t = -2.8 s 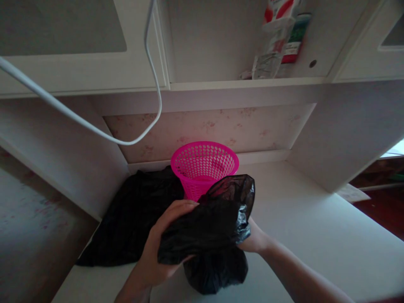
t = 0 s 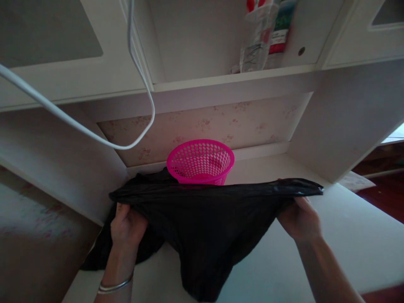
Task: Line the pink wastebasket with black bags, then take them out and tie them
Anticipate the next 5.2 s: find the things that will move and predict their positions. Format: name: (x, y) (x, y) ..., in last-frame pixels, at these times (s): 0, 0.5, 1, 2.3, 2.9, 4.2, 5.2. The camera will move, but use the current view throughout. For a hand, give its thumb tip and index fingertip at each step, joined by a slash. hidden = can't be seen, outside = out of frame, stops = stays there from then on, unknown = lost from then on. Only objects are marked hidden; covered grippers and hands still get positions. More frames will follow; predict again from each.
filled black plastic bag: (205, 231) (205, 242) (207, 265) (213, 263) (215, 267) (217, 268) (221, 250)
left hand: (130, 198)/(131, 192) (169, 212)/(173, 191) unknown
right hand: (291, 191)/(283, 180) (246, 201)/(238, 201) (226, 219)/(217, 229) (219, 212)/(212, 194) (220, 199)/(224, 213) (222, 226)/(215, 220) (229, 194)/(228, 196)

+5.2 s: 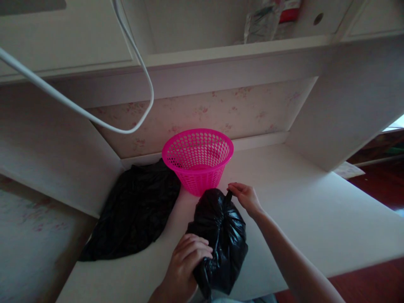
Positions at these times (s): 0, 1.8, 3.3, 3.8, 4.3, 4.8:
filled black plastic bag: (220, 240) hidden (271, 177) stops
empty black plastic bag: (136, 212) (136, 212) (143, 210) (148, 226) (153, 218) (173, 220)
left hand: (205, 260)/(215, 262) (208, 252)/(212, 246) (143, 213)/(134, 205) (135, 217)/(138, 217) (169, 220)/(170, 220) (182, 248)/(180, 237)

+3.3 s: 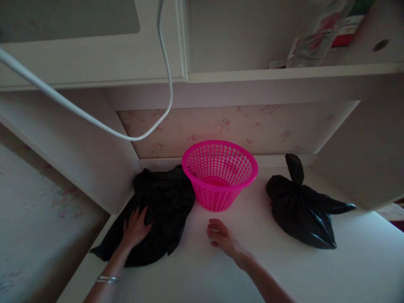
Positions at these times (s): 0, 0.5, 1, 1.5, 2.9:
empty black plastic bag: (155, 215) (160, 235) (168, 229) (191, 237) (225, 237)
left hand: (152, 217)/(145, 206) (146, 221)/(147, 220) (180, 232)/(180, 231) (191, 267)/(188, 253) (198, 265)/(191, 249)

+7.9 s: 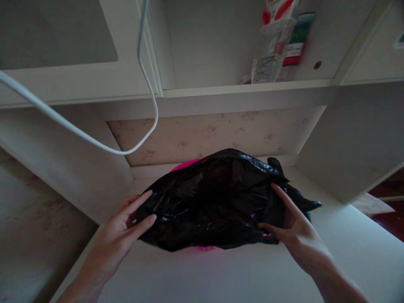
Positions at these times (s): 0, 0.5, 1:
empty black plastic bag: (215, 204) (208, 214) (203, 214)
right hand: (260, 217)/(269, 185) (250, 216)/(256, 192) (255, 191)/(252, 188)

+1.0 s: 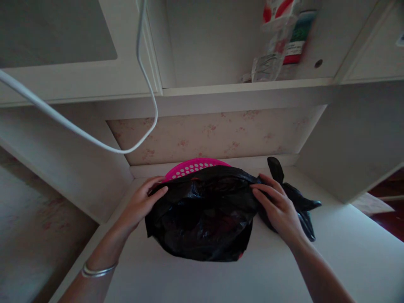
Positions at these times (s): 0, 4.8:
empty black plastic bag: (203, 214) (211, 235)
left hand: (165, 185)/(164, 179) (187, 292)/(209, 246)
right hand: (255, 191)/(252, 188) outside/(201, 249)

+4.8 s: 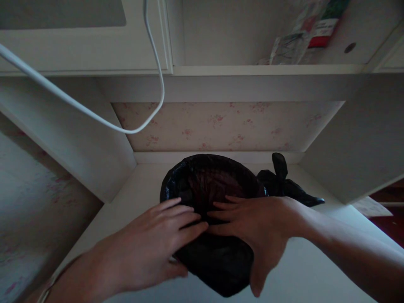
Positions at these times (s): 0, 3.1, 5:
empty black plastic bag: (211, 219) (205, 204) hidden
left hand: (186, 266)/(209, 228) (156, 213)/(173, 224) unknown
right hand: (259, 298)/(200, 231) (243, 226)/(242, 231) unknown

